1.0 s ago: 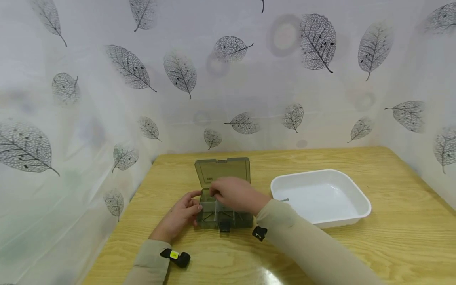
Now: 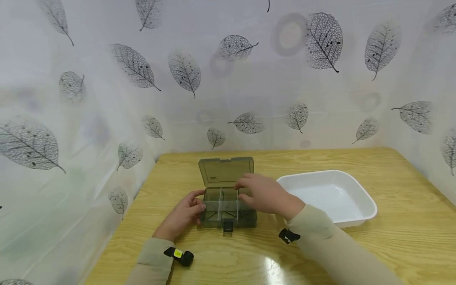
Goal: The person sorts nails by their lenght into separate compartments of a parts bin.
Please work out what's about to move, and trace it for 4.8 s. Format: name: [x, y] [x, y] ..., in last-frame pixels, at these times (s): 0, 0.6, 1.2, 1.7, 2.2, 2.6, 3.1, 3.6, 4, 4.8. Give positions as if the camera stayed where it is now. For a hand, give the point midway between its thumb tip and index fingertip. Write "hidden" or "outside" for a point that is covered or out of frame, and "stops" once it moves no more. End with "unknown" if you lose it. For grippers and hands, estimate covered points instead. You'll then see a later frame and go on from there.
small metal nail: [291, 211] [291, 211] [291, 211] [290, 212] [288, 202] [286, 198] [272, 193] [243, 195] [228, 191] [212, 189]
right hand: [236, 194] [281, 197] [289, 211] [291, 213] [291, 207] [285, 198] [274, 195] [245, 196] [231, 193] [215, 192]

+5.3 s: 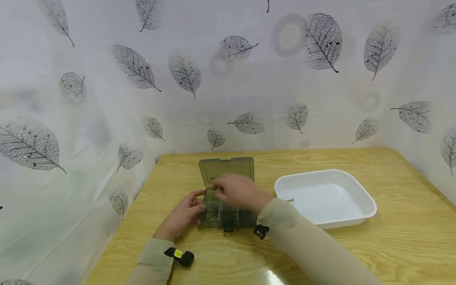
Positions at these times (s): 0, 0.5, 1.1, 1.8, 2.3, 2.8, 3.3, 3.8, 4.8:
small metal nail: [289, 201] hidden hidden [289, 201] [289, 206] [292, 204] [286, 197] [257, 198] [210, 204]
right hand: [214, 193] [235, 194] [282, 195] [292, 206] [294, 209] [295, 205] [288, 198] [258, 200] [213, 206]

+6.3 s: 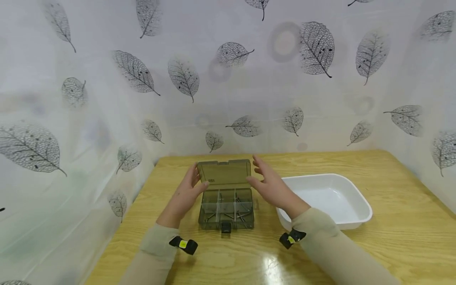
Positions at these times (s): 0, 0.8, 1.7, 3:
left hand: [202, 171] [211, 196] [225, 212] [227, 210]
right hand: [249, 165] [241, 201] [230, 215] [227, 210]

